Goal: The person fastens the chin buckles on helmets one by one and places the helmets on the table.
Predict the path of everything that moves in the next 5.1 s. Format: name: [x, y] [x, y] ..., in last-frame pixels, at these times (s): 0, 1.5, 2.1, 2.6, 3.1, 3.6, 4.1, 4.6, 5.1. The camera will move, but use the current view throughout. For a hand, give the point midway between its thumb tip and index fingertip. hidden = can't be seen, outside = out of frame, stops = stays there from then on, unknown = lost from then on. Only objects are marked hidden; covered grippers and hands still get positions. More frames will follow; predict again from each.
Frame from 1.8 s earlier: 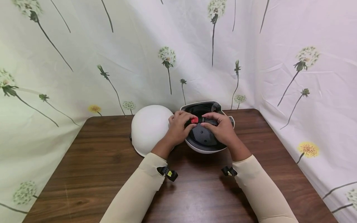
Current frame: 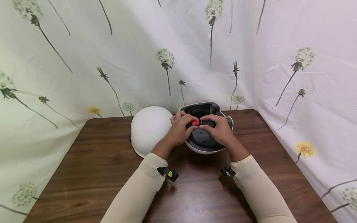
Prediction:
white helmet with black lining: [205, 129] [204, 129] [204, 128] [205, 128] [208, 127] [211, 126] [213, 127] stops
left hand: [190, 124] [183, 122] [180, 123] [181, 125] [183, 127] [189, 128] [191, 130] [195, 131] [196, 133]
right hand: [192, 123] [207, 121] [211, 121] [216, 121] [219, 120] [223, 119] [226, 115] [224, 115] [223, 117]

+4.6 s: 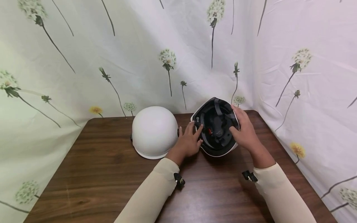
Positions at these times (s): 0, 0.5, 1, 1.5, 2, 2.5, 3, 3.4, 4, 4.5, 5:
left hand: [196, 132] [197, 133] [195, 136] [198, 121] [209, 110] [217, 106] [218, 106] [217, 106] [214, 107] [204, 107] [199, 108]
right hand: [225, 116] [224, 117] [220, 120] [220, 119] [222, 119] [222, 120] [223, 122] [221, 126] [221, 127] [216, 125] [219, 122]

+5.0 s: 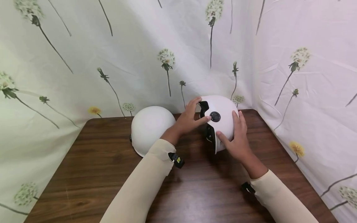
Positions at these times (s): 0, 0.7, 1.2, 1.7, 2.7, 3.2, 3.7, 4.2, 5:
white helmet with black lining: [219, 122] [215, 121] [214, 121] [212, 121] [213, 127] [213, 128] [211, 130] [209, 131] [206, 130]
left hand: [198, 107] [194, 104] [194, 105] [193, 109] [193, 121] [191, 122] [193, 126] [191, 125] [190, 125]
right hand: [218, 122] [216, 124] [216, 123] [215, 123] [207, 129] [205, 129] [202, 131] stops

